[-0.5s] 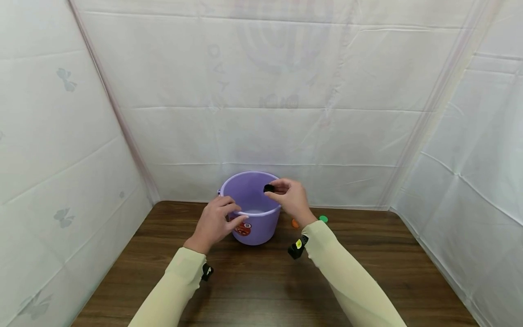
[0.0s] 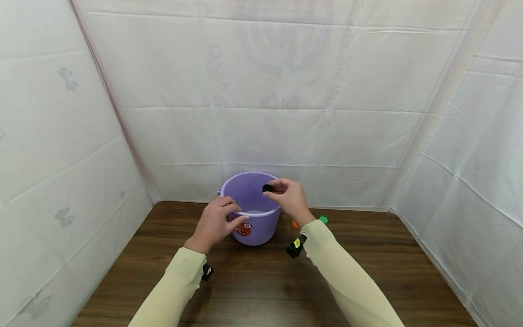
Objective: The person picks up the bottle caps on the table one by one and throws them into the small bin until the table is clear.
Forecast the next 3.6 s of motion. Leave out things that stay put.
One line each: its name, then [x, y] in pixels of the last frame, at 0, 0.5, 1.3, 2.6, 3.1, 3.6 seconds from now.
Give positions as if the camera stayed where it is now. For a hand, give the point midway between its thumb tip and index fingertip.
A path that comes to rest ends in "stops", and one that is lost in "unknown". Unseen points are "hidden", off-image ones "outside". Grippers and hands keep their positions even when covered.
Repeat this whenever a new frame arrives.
right hand: [259, 190] [259, 188] [268, 188] [290, 206] [294, 215] unknown

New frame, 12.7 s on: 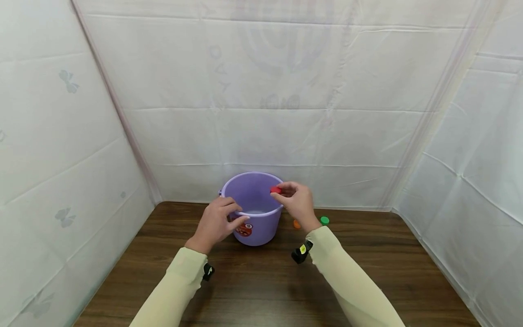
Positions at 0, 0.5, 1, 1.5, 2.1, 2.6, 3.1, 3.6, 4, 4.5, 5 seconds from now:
right hand: [267, 192] [263, 189] [260, 188] [262, 184] [269, 186] [278, 190] [285, 196] [289, 204] [291, 212] [293, 219] [291, 221]

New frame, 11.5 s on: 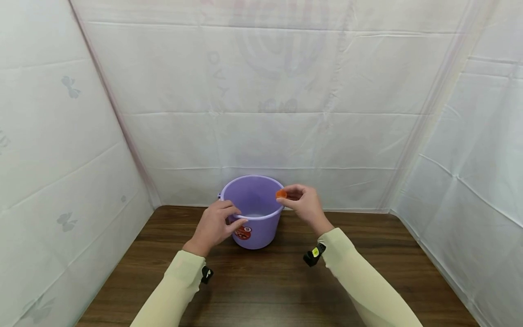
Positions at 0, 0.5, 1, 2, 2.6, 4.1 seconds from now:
orange bottle cap: [281, 193] [275, 193] [272, 192] hidden [258, 213] [258, 213]
right hand: [272, 197] [267, 196] [264, 195] [263, 191] [272, 193] [301, 211]

